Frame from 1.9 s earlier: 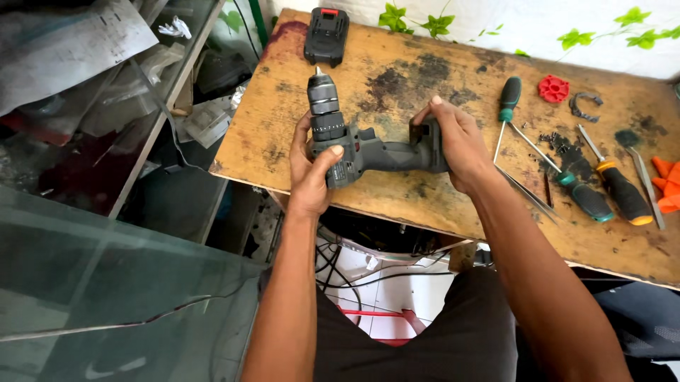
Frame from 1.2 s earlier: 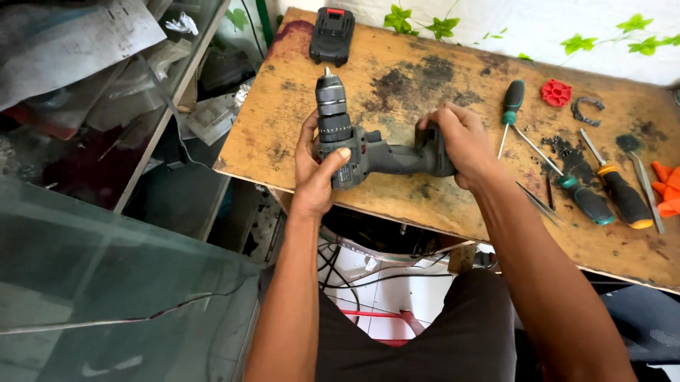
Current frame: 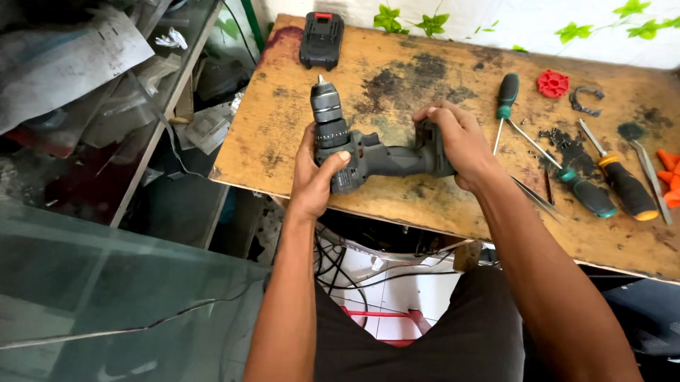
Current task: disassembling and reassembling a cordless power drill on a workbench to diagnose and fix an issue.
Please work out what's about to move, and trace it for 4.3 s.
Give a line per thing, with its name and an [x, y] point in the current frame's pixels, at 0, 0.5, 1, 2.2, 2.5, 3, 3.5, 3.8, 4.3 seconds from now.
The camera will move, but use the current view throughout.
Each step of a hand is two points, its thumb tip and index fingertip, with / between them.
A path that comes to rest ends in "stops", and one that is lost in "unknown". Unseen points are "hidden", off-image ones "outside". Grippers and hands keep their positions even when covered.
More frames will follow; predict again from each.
right hand: [428, 110]/[414, 114] [433, 111]/[415, 115] [436, 106]/[440, 90] [371, 180]/[375, 140] [372, 176]/[376, 139] [377, 180]/[376, 141] [377, 179]/[377, 137] [431, 188]/[421, 109] [404, 173]/[429, 92]

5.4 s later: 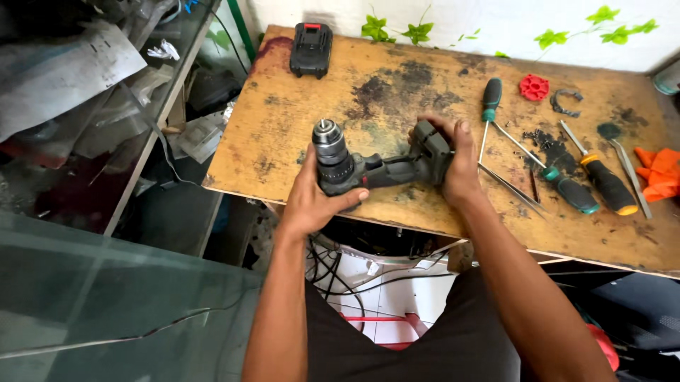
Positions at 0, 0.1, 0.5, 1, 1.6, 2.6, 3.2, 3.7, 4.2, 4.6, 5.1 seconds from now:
gray cordless drill: [380, 173] [381, 174] [381, 178] [387, 172] [378, 163] [401, 151] [418, 142] [403, 143] [402, 141] [399, 131] [393, 129]
left hand: [368, 191]/[335, 139] [369, 197]/[338, 146] [366, 209]/[334, 147] [365, 201]/[324, 141] [351, 192]/[340, 149] [363, 167]/[339, 118] [410, 136]/[429, 107] [362, 126]/[404, 108] [377, 118]/[403, 106] [354, 99]/[408, 94] [349, 100]/[414, 86]
right hand: [465, 123]/[420, 115] [464, 122]/[421, 117] [464, 126]/[422, 120] [473, 122]/[425, 116] [417, 209]/[442, 120] [424, 191]/[476, 125] [399, 180]/[460, 115] [396, 195]/[454, 120] [396, 190]/[448, 117] [439, 147]/[432, 126] [432, 145]/[422, 148]

